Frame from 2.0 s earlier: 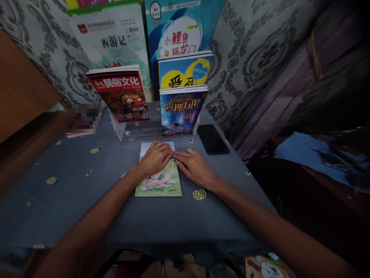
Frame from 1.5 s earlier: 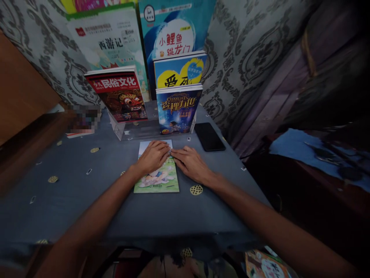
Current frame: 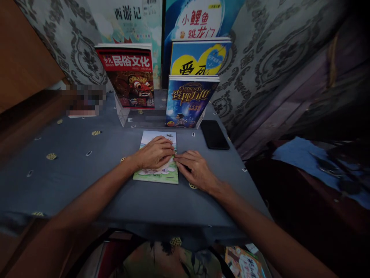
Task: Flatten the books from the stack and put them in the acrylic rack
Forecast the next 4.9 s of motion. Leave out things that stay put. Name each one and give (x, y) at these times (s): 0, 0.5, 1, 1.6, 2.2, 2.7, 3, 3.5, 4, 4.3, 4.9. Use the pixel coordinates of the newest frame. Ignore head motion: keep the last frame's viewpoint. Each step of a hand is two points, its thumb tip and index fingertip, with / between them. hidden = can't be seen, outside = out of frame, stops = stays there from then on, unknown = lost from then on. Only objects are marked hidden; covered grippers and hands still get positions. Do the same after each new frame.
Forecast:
light blue and green book with boy playing guitar: (157, 156) (157, 156) (158, 157) (157, 158) (157, 156) (156, 158) (157, 156) (153, 152) (151, 150) stops
left hand: (171, 156)/(175, 157) (172, 156)/(175, 158) (173, 167)/(178, 166) (174, 177)/(179, 176) (171, 196)/(176, 183) (141, 196)/(148, 184) (137, 192)/(143, 180) (120, 166)/(133, 158) (176, 156)/(171, 152) (176, 151)/(170, 151) (175, 150)/(170, 151)
right hand: (176, 163)/(170, 163) (176, 165)/(170, 163) (178, 174)/(169, 170) (178, 186)/(168, 182) (181, 194)/(168, 185) (180, 192)/(170, 186) (178, 156)/(170, 150) (181, 138)/(176, 134) (188, 138)/(181, 135) (190, 137)/(182, 134) (187, 140)/(183, 148)

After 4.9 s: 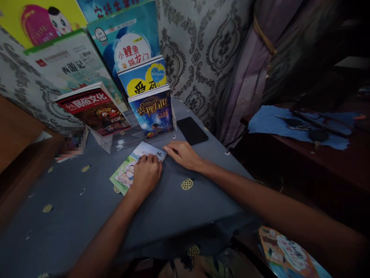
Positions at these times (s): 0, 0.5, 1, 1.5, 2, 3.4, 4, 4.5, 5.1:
light blue and green book with boy playing guitar: (138, 167) (137, 169) (147, 167) (152, 160) (152, 161) (151, 160) (151, 160) (150, 159) (142, 144)
left hand: (158, 161)/(156, 162) (147, 158)/(145, 159) (136, 158)/(134, 159) (135, 153)/(137, 152) (138, 155)/(137, 151) (146, 187)/(145, 157) (144, 163)/(140, 152) (135, 155)/(136, 150) (122, 142)/(123, 137)
right hand: (164, 148)/(165, 155) (162, 157)/(163, 160) (159, 154)/(157, 154) (159, 149)/(154, 144) (159, 169)/(155, 153) (163, 183)/(153, 158) (161, 178)/(155, 159) (160, 173)/(154, 154) (160, 142)/(155, 138)

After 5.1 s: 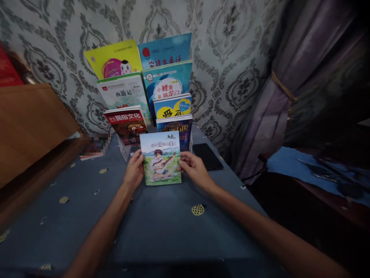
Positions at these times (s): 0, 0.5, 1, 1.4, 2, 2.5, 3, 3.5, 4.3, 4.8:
light blue and green book with boy playing guitar: (161, 159) (161, 155) (161, 155) (161, 155) (161, 155) (161, 155) (158, 156) (144, 153) (118, 136) (121, 125)
left hand: (146, 154)/(146, 149) (152, 162)/(153, 157) (153, 166)/(154, 156) (153, 167)/(154, 156) (153, 167)/(153, 156) (152, 168)/(154, 158) (150, 168)/(150, 157) (136, 162)/(136, 153) (114, 136)/(113, 134) (116, 130)/(113, 124)
right hand: (178, 161)/(173, 156) (178, 165)/(174, 161) (178, 166)/(174, 161) (177, 166)/(174, 162) (177, 166)/(174, 161) (176, 166)/(174, 161) (174, 166)/(171, 161) (158, 159)/(156, 153) (141, 132)/(135, 125) (139, 127)/(137, 119)

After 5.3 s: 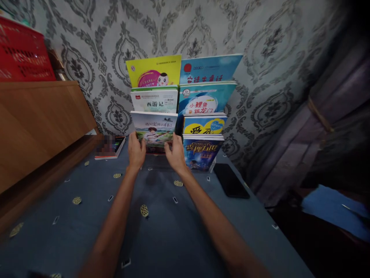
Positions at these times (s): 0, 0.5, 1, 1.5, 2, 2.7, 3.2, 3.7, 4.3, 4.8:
left hand: (143, 138)/(140, 132) (145, 137)/(134, 125) (147, 136)/(137, 119) (145, 130)/(140, 114) (144, 133)/(134, 117) (142, 135)/(139, 125) (141, 137)/(139, 127) (140, 140)/(140, 129) (140, 132)/(141, 129) (139, 133)/(141, 129)

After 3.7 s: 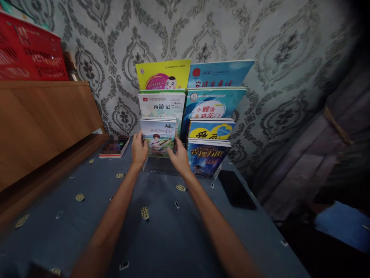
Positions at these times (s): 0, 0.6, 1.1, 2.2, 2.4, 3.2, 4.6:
black book with colorful pictures and orange band: (114, 146) (114, 146) (114, 146) (114, 146) (114, 146) (113, 150) (115, 174)
left hand: (145, 141)/(146, 131) (145, 133)/(146, 130) (144, 134)/(147, 130) (124, 161)/(125, 155) (122, 160)/(121, 152) (121, 157)/(119, 152) (130, 178)/(127, 181)
right hand: (167, 148)/(171, 134) (168, 143)/(174, 129) (168, 141)/(174, 126) (153, 183)/(149, 173) (151, 190)/(146, 184) (150, 189)/(146, 183) (154, 196)/(148, 191)

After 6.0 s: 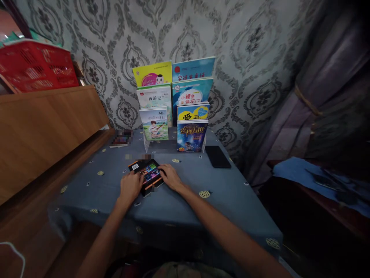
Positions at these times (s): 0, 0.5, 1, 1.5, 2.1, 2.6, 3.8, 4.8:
black book with colorful pictures and orange band: (147, 176) (148, 174) (151, 177) (155, 177) (160, 163) (161, 161) stops
left hand: (142, 173)/(139, 177) (138, 163)/(138, 162) (137, 164)/(136, 164) (136, 164)/(134, 170) (143, 166)/(141, 168) (144, 161)/(144, 161) (153, 157)/(155, 153) (164, 173)/(165, 162)
right hand: (161, 171)/(156, 168) (156, 177)/(154, 174) (150, 196)/(147, 185) (155, 199)/(150, 190) (166, 179)/(160, 173) (164, 173)/(158, 170) (174, 159)/(173, 154) (171, 163)/(171, 157)

